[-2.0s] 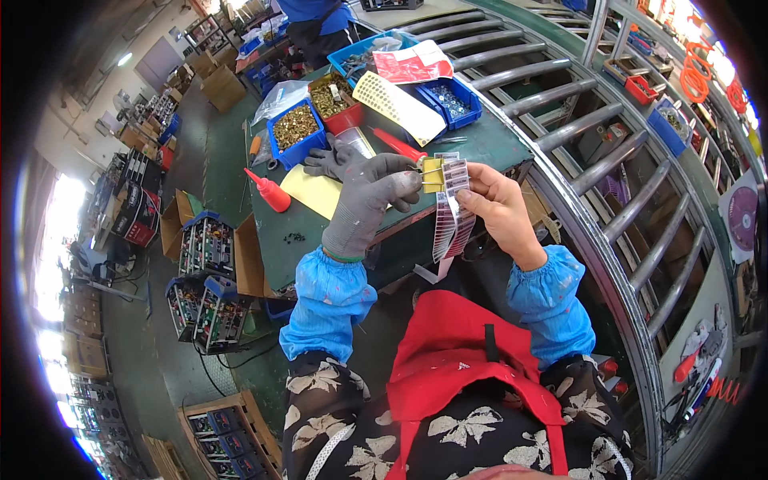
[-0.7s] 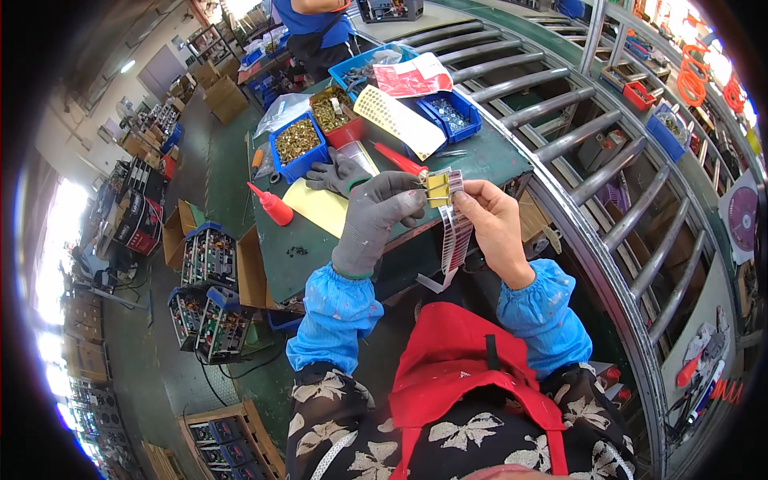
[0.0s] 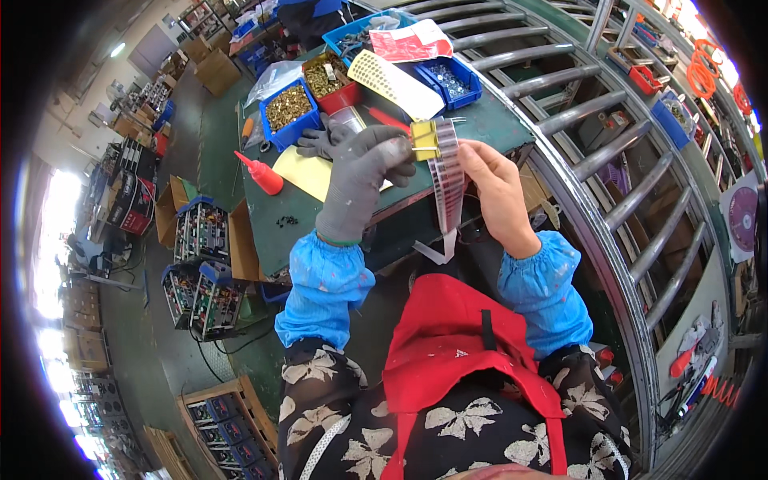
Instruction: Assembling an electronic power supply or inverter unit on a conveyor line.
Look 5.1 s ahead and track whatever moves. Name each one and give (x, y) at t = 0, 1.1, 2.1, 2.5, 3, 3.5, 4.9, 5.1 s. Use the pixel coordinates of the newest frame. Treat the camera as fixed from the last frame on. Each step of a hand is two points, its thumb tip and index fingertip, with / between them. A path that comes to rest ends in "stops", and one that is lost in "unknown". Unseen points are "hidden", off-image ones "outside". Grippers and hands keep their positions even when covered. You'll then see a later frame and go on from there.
label strips with yellow binder clip: (444, 162) (377, 155) (387, 136) (387, 153) stops
white backing paper strip: (437, 256) (411, 226) (428, 229) (444, 218) (465, 202) (486, 224) (616, 246) (663, 259)
left hand: (400, 142)/(408, 139) (345, 118)/(345, 122) (420, 187)/(421, 179) (405, 177)/(406, 171) (454, 201)/(458, 170) (469, 177)/(474, 193) (505, 215)/(508, 215) (511, 224)/(513, 224)
right hand: (463, 151)/(443, 152) (414, 209)/(416, 203) (426, 187)/(424, 185) (411, 178)/(411, 180) (477, 173)/(468, 174) (503, 229)/(499, 211) (644, 239)/(648, 230) (687, 259)/(691, 258)

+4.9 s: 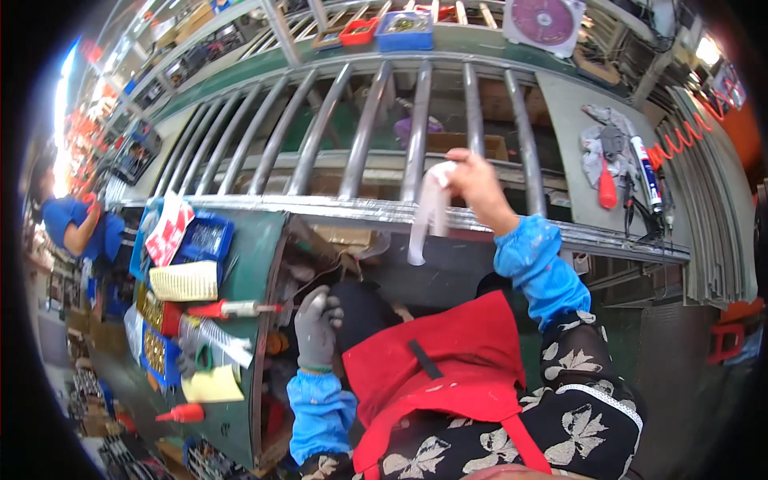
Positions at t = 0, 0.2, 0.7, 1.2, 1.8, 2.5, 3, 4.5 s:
white backing paper strip: (430, 206) (499, 145) (475, 146) hidden hidden hidden hidden hidden
gray work glove: (194, 356) (194, 356) (194, 356) (194, 356) (194, 356) (195, 348) (254, 258) (427, 274)
left hand: (319, 296)/(326, 288) (337, 289)/(343, 283) (373, 276)/(375, 274) (385, 279)/(384, 278) (312, 328)/(308, 319) (205, 354)/(195, 351) (289, 281)/(281, 271) (460, 336)/(460, 321)
right hand: (446, 171)/(445, 157) (519, 119)/(522, 112) (480, 136)/(479, 135) (489, 140)/(492, 140) (492, 129)/(488, 123) (479, 257)/(474, 256) (402, 337)/(369, 285) (424, 234)/(388, 235)

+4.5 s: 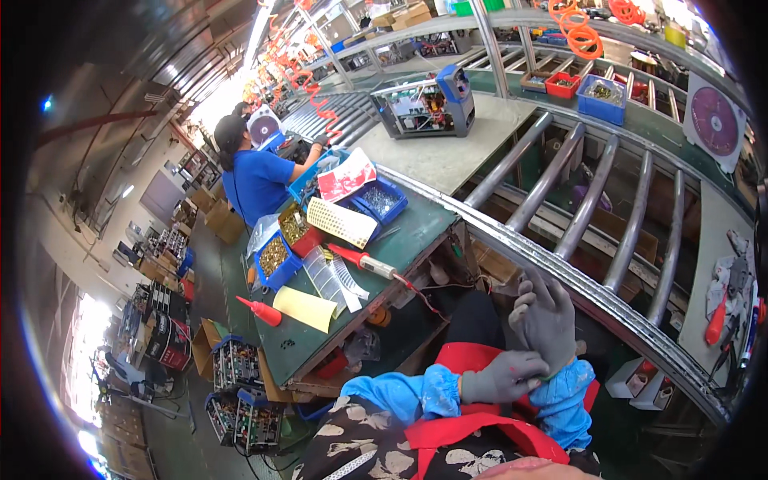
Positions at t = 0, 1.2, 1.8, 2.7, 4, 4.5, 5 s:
open inverter unit with blue front panel: (422, 106) (437, 98) (480, 110) (637, 180) (632, 186) stops
gray pallet board: (444, 146) (469, 133) (501, 159) (586, 208) (568, 213) stops
left hand: (538, 387)/(546, 374) (460, 118)/(449, 117) (516, 156)/(503, 147) (558, 159)/(562, 142) (609, 291)/(613, 293) (546, 172)/(537, 155) (559, 246)/(558, 234)
right hand: (561, 283)/(534, 269) (541, 357)/(536, 360) (536, 331)/(529, 329) (690, 241)/(702, 243) (633, 398)/(616, 382) (679, 380)/(687, 379) (656, 284)/(665, 269)

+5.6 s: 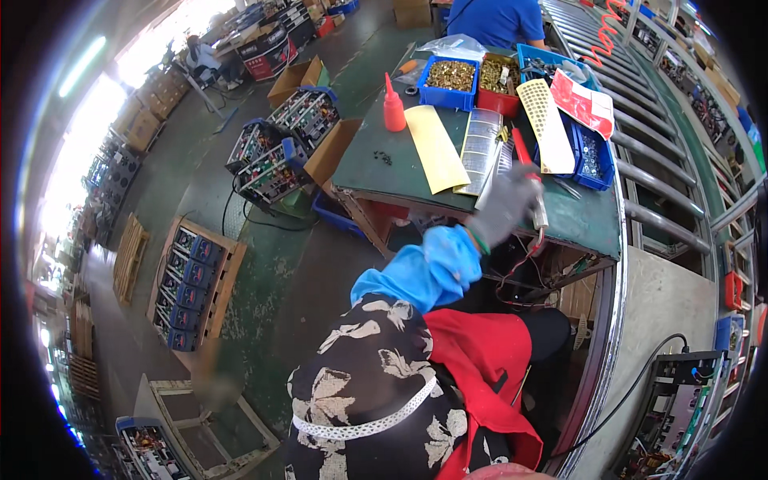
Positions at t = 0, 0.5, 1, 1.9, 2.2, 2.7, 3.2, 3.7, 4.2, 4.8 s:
black pliers: hidden hidden (611, 409) (594, 400) (583, 418) (578, 438) outside outside hidden hidden
left hand: (538, 185)/(538, 174) (589, 405)/(600, 393) (595, 430)/(591, 417) (580, 427)/(588, 408) (563, 443)/(572, 423) (554, 445)/(563, 429) (544, 445)/(543, 438) (528, 425)/(527, 424) (526, 426)/(523, 425) (514, 444)/(514, 442)
right hand: (580, 416)/(592, 409) (588, 458)/(599, 453) (560, 457)/(571, 439) (573, 428)/(586, 415) (567, 429)/(576, 416) (559, 434)/(564, 418) outside outside outside outside

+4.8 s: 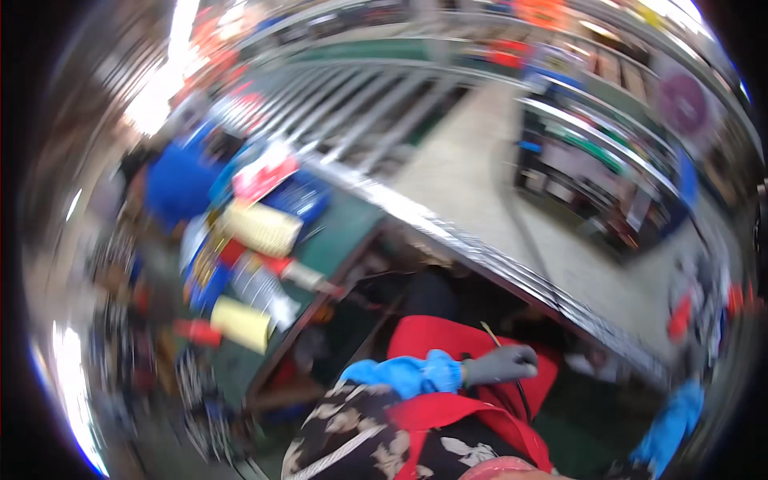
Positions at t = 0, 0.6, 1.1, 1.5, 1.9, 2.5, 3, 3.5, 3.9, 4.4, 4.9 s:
orange-handled wire cutters: hidden hidden hidden (627, 293) (621, 259) (619, 258) (618, 254) (613, 247) (638, 249) (657, 218) (657, 214)
left hand: (534, 372)/(535, 368) (569, 330)/(564, 297) (560, 319)/(549, 325) (589, 234)/(576, 225) (605, 235)/(607, 216) (609, 234)/(610, 229) (594, 226)/(596, 224) (601, 224)/(602, 220) (601, 226)/(605, 207) (639, 214)/(651, 209) (612, 245)/(620, 243)
right hand: (677, 346)/(684, 342) (681, 328)/(673, 316) (525, 355)/(528, 325) (605, 329)/(627, 298) (614, 294)/(640, 259) (611, 287)/(635, 255) (618, 285)/(636, 247) (610, 273)/(630, 238) (633, 281)/(652, 250) (659, 248)/(675, 203) (660, 247)/(672, 208)

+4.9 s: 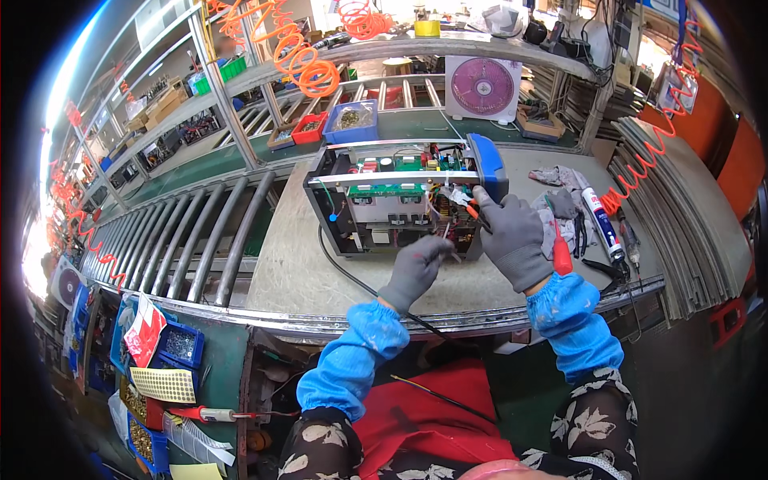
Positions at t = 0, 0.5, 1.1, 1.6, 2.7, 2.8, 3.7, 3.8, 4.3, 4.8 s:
open inverter unit with blue front panel: (404, 196) (404, 196) (404, 196) (404, 196) (411, 197) (405, 198) (409, 250) (409, 247) stops
orange-handled wire cutters: (467, 204) (451, 211) (450, 206) (496, 146) (500, 136) (487, 135) (511, 247) (510, 258) (478, 255) (475, 257)
left hand: (443, 253)/(449, 247) (425, 219)/(429, 190) (426, 215)/(430, 206) (443, 133)/(449, 124) (202, 201)/(191, 196) (188, 249)/(169, 243) (340, 319)/(321, 314) (360, 334)/(343, 329) (419, 262)/(422, 245) (439, 247)/(451, 243)
right hand: (487, 227)/(479, 190) (468, 229)/(461, 187) (470, 225)/(460, 192) (514, 160)/(506, 129) (496, 146)/(502, 146) (476, 142)/(489, 142) (499, 257)/(522, 226) (503, 266)/(516, 238) (507, 273)/(490, 235) (503, 275)/(490, 239)

